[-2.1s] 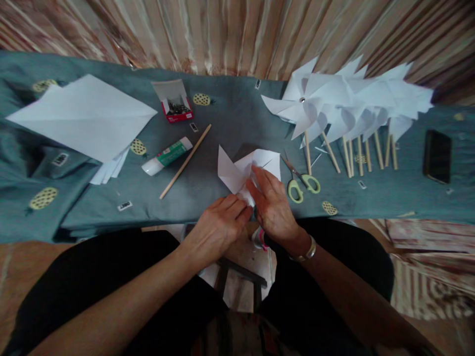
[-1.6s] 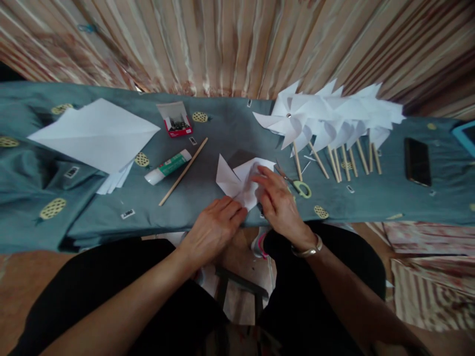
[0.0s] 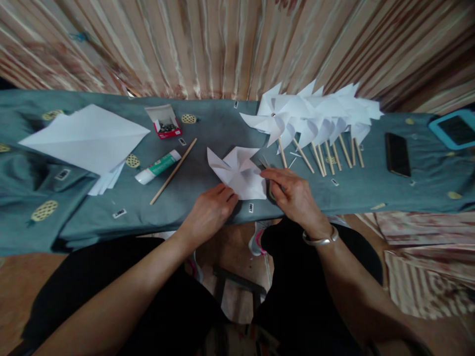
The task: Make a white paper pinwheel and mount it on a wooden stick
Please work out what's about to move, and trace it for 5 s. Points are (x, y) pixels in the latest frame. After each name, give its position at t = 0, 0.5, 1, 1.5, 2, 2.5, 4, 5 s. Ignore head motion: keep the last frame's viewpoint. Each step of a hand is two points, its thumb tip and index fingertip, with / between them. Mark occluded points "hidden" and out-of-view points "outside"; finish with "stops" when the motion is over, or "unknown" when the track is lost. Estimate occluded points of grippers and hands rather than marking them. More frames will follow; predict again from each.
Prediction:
white paper pinwheel: (237, 173) (233, 177) (232, 176) (229, 175) (227, 173) (226, 174) (228, 178) (230, 177)
left hand: (232, 204)/(233, 204) (222, 206)/(223, 207) (221, 203)/(225, 203) (225, 207)/(225, 209) (224, 207)/(224, 209) (224, 206)/(224, 208) (214, 187)/(205, 165) (220, 174)/(222, 166)
right hand: (273, 181)/(259, 175) (270, 195)/(249, 190) (257, 196)/(249, 185) (247, 183)/(244, 184) (234, 177)/(232, 179) (233, 177)/(231, 180) (237, 193)/(229, 186) (242, 191)/(229, 182)

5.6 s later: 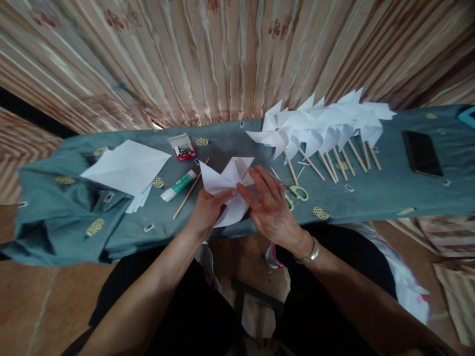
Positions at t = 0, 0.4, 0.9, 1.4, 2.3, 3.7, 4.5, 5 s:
white paper pinwheel: (232, 188) (233, 187) (235, 185) (244, 185) (251, 190) (251, 189) (248, 185) (245, 182)
left hand: (242, 191)/(237, 181) (241, 189)/(237, 181) (238, 186)/(235, 180) (244, 188)/(238, 181) (254, 193)/(246, 184) (252, 191)/(243, 183) (252, 189)/(241, 174) (247, 186)/(238, 176)
right hand: (257, 205)/(236, 187) (256, 204)/(238, 186) (263, 202)/(244, 178) (261, 180)/(259, 165) (253, 192)/(256, 176) (254, 190)/(254, 174) (250, 187)/(255, 171) (248, 185)/(253, 170)

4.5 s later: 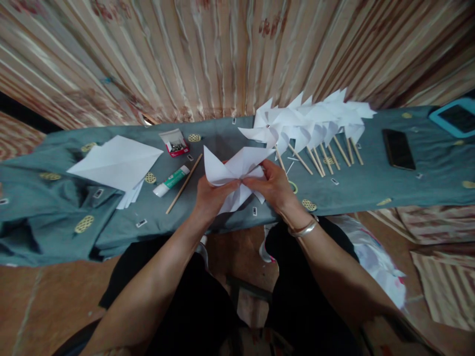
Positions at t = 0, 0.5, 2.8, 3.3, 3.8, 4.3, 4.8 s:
white paper pinwheel: (240, 179) (237, 176) (93, 139) (95, 137) (102, 137) (169, 136) (198, 140)
left hand: (243, 182)/(232, 169) (238, 179)/(230, 170) (91, 141)/(83, 134) (92, 139)/(83, 131) (100, 139)/(91, 133) (170, 131)/(160, 128) (200, 139)/(188, 131)
right hand: (241, 180)/(246, 165) (240, 178)/(244, 164) (173, 146)/(165, 143) unknown

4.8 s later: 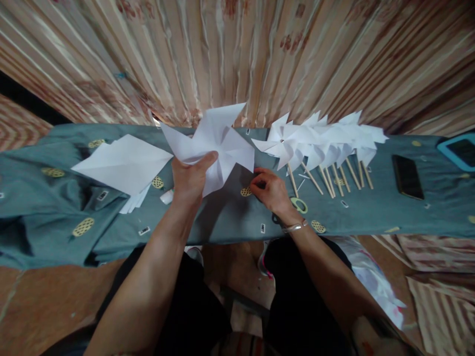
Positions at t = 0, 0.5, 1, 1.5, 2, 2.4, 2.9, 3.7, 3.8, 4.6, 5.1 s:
white paper pinwheel: (217, 151) (227, 160) (260, 173) (256, 175) (258, 176) (259, 177) (257, 178) (258, 182) stops
metal thumbtack: hidden hidden (264, 174) (259, 176) (262, 177) (261, 178) (260, 179) (260, 185) stops
left hand: (219, 152)/(206, 141) (230, 161)/(219, 155) (261, 174)/(252, 166) (260, 177)/(251, 170) (261, 179)/(254, 171) (262, 179)/(255, 172) (263, 181)/(256, 173) (262, 188)/(254, 176) stops
right hand: (252, 186)/(250, 187) (262, 182)/(260, 183) (267, 177)/(262, 177) (264, 179)/(261, 178) (267, 179)/(264, 179) (267, 180)/(264, 180) (264, 180)/(286, 147) (264, 189)/(290, 148) (264, 188)/(287, 150) (264, 186)/(285, 151) (263, 186)/(281, 153)

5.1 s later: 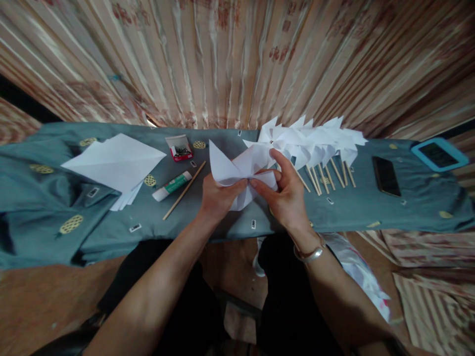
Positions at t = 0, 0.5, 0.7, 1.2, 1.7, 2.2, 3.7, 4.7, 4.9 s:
left hand: (250, 180)/(242, 171) (251, 180)/(241, 174) (250, 179)/(242, 171) (248, 179)/(240, 172) (247, 179)/(239, 170) (246, 179)/(238, 173) (248, 185)/(239, 177) (238, 205)/(234, 186) (223, 208)/(228, 191)
right hand: (251, 181)/(268, 151) (251, 181)/(268, 152) (250, 180)/(267, 151) (249, 180)/(266, 152) (247, 178)/(262, 154) (248, 178)/(260, 157) (256, 181)/(259, 180) (246, 188)/(251, 189) (250, 188)/(254, 188)

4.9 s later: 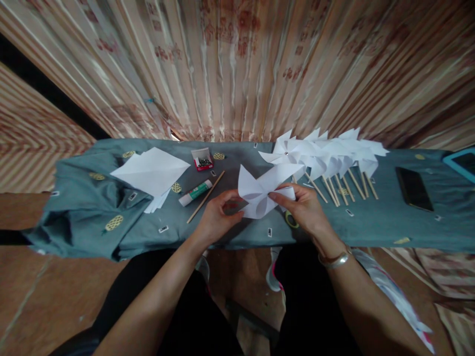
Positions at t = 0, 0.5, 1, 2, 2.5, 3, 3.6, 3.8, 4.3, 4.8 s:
white paper pinwheel: (264, 192) (266, 196) (270, 200) (304, 213) (305, 214) (302, 215) (302, 214) (302, 215) (303, 213) (301, 218)
wooden stick: (206, 196) (209, 190) (213, 194) (261, 203) (263, 205) stops
left hand: (243, 213)/(246, 198) (208, 203)/(215, 195) (207, 202)/(213, 195) (241, 212)/(253, 207) (242, 213)/(252, 208) (242, 213)/(251, 209) (240, 215)/(251, 209) (239, 216)/(251, 210) stops
right hand: (269, 195)/(272, 196) (272, 199)/(274, 200) (275, 203)/(275, 202) (316, 215)/(304, 207) (318, 214)/(306, 206) (313, 214)/(304, 205) (313, 214)/(304, 204) (313, 214)/(304, 205) (312, 216)/(305, 204) (309, 220)/(303, 208)

